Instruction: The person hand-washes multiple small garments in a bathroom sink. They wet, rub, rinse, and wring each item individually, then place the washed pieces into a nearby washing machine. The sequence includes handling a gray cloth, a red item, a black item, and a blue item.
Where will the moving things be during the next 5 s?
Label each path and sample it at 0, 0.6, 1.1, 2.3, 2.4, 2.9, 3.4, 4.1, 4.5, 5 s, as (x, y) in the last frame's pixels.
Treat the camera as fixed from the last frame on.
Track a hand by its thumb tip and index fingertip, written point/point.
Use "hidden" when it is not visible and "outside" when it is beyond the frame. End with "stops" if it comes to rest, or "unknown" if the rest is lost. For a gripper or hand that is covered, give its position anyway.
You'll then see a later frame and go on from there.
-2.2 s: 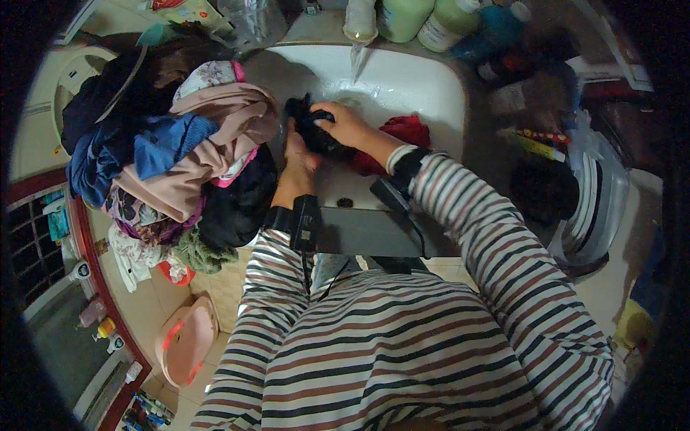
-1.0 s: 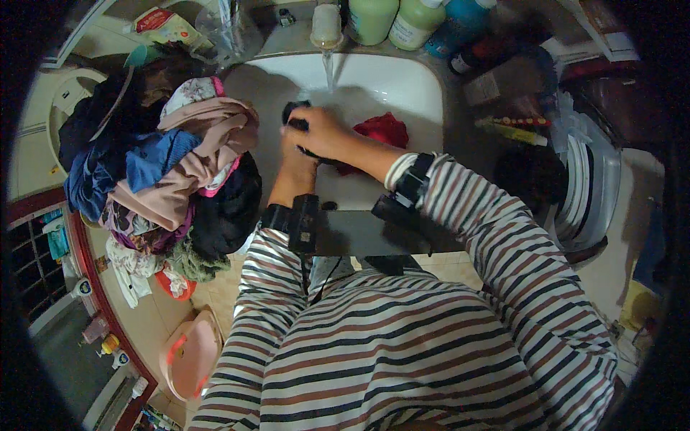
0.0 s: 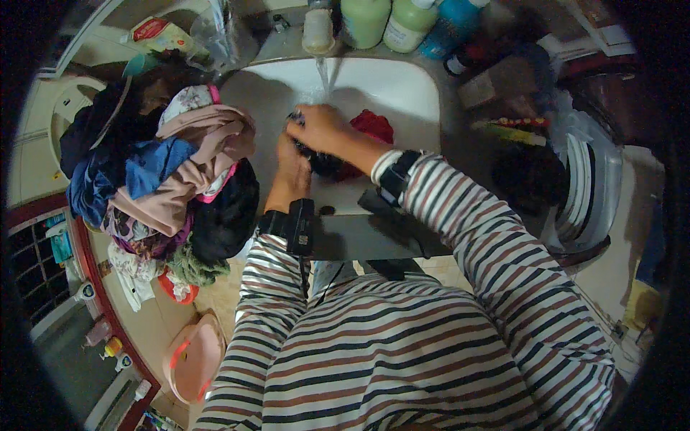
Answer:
black underwear with beige waistband: (316, 154) (302, 149) (322, 136) (323, 129) (334, 115) (337, 155) (329, 146) (389, 168) (426, 155) (421, 183)
left hand: (288, 125)/(300, 118) (273, 138)/(285, 131) (292, 124)/(307, 119) (301, 113)/(314, 111) (291, 117)/(303, 113) (299, 100)/(321, 94) (333, 111)/(330, 117) (366, 158)/(367, 152) (401, 128)/(419, 128) (434, 183)/(420, 152)
right hand: (288, 128)/(296, 120) (295, 143)/(292, 131) (322, 105)/(331, 103) (316, 147)/(317, 140) (333, 125)/(332, 132) (352, 135)/(326, 154) (317, 177)/(331, 153) (388, 204)/(395, 167) (475, 167)/(487, 146) (462, 218)/(464, 188)

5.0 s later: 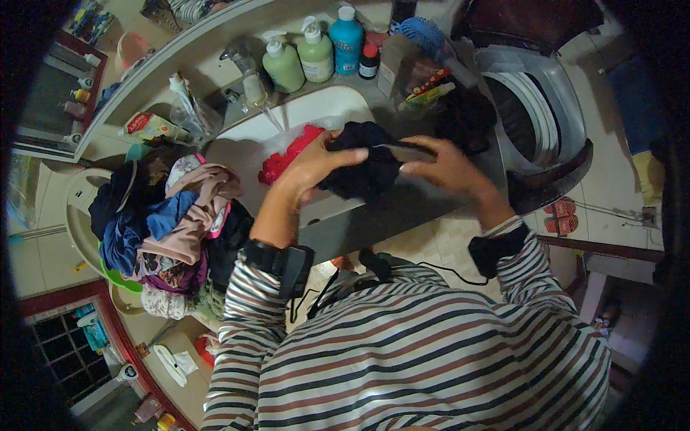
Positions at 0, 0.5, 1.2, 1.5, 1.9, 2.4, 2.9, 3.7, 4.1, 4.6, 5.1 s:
black underwear with beige waistband: (364, 164) (369, 159) (370, 189) (359, 180) (378, 191) (366, 233) (570, 133) hidden hidden hidden hidden
red underwear: (289, 156) (289, 156) (289, 156) (289, 156) (289, 156) (289, 156) (289, 156) (289, 156) (289, 156) (283, 169) (297, 164)
left hand: (366, 156)/(357, 144) (327, 163)/(326, 160) (312, 180)/(307, 165) (249, 148)/(270, 145) (303, 218)/(302, 175) (359, 204)/(362, 191) (275, 209)/(282, 198) (277, 228)/(283, 218) (292, 211)/(297, 202) (288, 179)/(297, 185) (280, 174)/(275, 182)
right hand: (409, 175)/(405, 155) (427, 128)/(425, 113) (456, 215)/(425, 167) (449, 190)/(437, 163) (459, 138)/(441, 134) (374, 232)/(360, 210) (630, 106)/(619, 96) (548, 62)/(537, 54) (327, 128)/(333, 122) (328, 169)/(321, 159) (334, 134)/(336, 127)

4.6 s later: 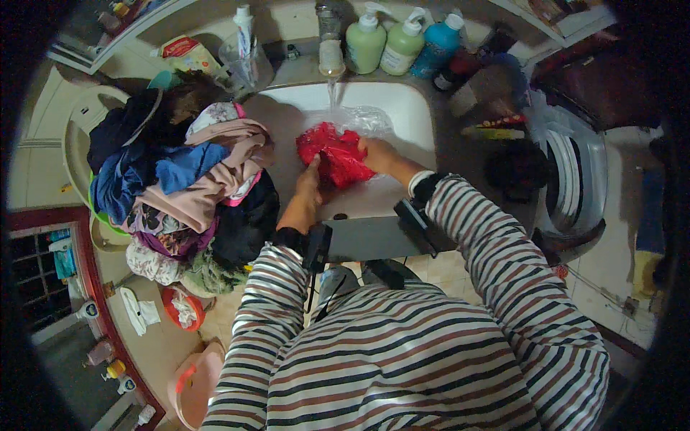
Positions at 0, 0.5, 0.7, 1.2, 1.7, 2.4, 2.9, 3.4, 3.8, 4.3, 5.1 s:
red underwear: (335, 154) (348, 157) (340, 166) (348, 143) (357, 120) (364, 119) (371, 116) (351, 129) (342, 157) (342, 152) (346, 111)
left hand: (318, 158)/(323, 167) (312, 152)/(303, 157) (313, 155)/(313, 168) (317, 147)/(307, 149) (291, 126)/(280, 117) (244, 116)/(239, 101) (285, 100)/(289, 79) (324, 81)/(321, 55) (330, 155)/(321, 151) (317, 175)/(315, 160) (351, 142)/(345, 129)
right hand: (363, 162)/(359, 150) (379, 129)/(382, 122) (350, 153)/(364, 143) (368, 118)/(375, 108) (429, 77)/(438, 54) (461, 100)/(466, 74) (451, 94)/(438, 53) (372, 98)/(358, 93) (360, 163)/(352, 150) (366, 145)/(368, 123) (360, 84)/(350, 82)

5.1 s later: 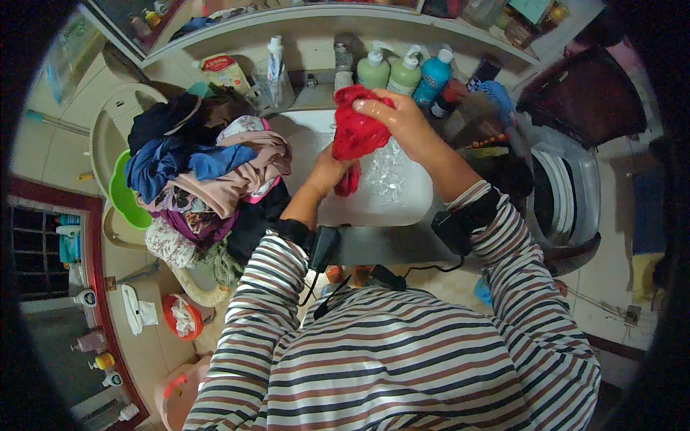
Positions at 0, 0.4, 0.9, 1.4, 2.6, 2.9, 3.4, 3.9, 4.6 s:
red underwear: (355, 131) (371, 166) (363, 167) (357, 184) (442, 186) (582, 197) hidden hidden hidden
blue shirt: (185, 164) (185, 164) (185, 164) (185, 164) (185, 164) (185, 164) (183, 160) (63, 176) (341, 121)
left hand: (357, 161)/(353, 150) (380, 178)/(368, 163) (341, 147)/(351, 149) (357, 147)/(360, 142) (378, 157)/(374, 144) (198, 155)/(195, 140) (154, 168)/(139, 159) unknown
right hand: (366, 106)/(358, 106) (382, 162)/(362, 182) (386, 161)/(373, 159) (367, 168)/(351, 179) (438, 202)/(444, 174) (571, 201)/(585, 196) (370, 145)/(366, 113) (224, 165)/(219, 136) (393, 136)/(381, 143)

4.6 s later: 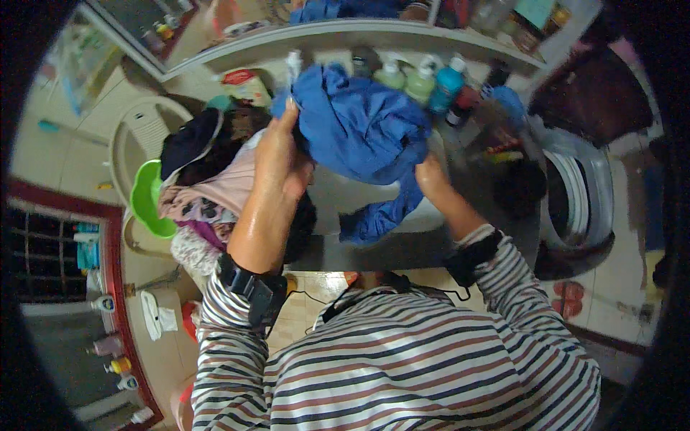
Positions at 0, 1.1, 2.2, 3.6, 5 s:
blue shirt: (361, 131) (374, 184) (386, 163) (376, 170) (417, 141)
left hand: (292, 102)/(306, 101) (329, 172)/(332, 176) (329, 175)/(340, 185) (342, 188)/(330, 172) (358, 163)/(356, 151)
right hand: (411, 145)/(400, 152) (414, 169)/(423, 148) (425, 112)/(424, 115) (393, 185)/(394, 167) (476, 92)/(470, 82)

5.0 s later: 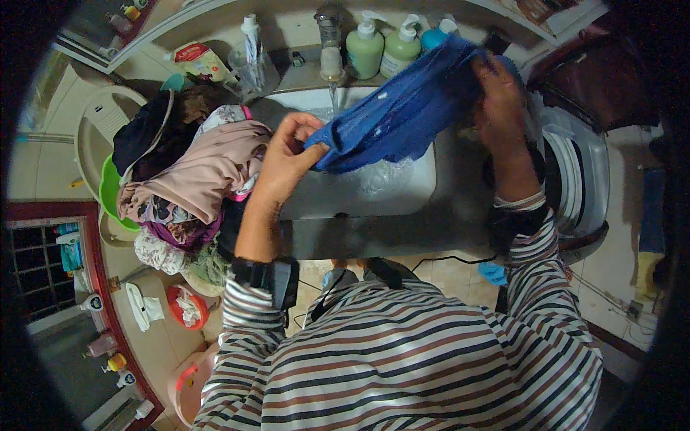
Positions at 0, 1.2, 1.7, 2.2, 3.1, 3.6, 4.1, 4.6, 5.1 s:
blue shirt: (397, 113) (350, 149) (350, 153) (361, 53) (351, 147) (344, 140) (350, 119) (388, 36) (354, 151)
left hand: (324, 142)/(322, 128) (335, 153)/(325, 142) (316, 82)/(312, 79) unknown
right hand: (472, 59)/(465, 47) (355, 153)/(357, 135) (387, 139)/(388, 137) unknown

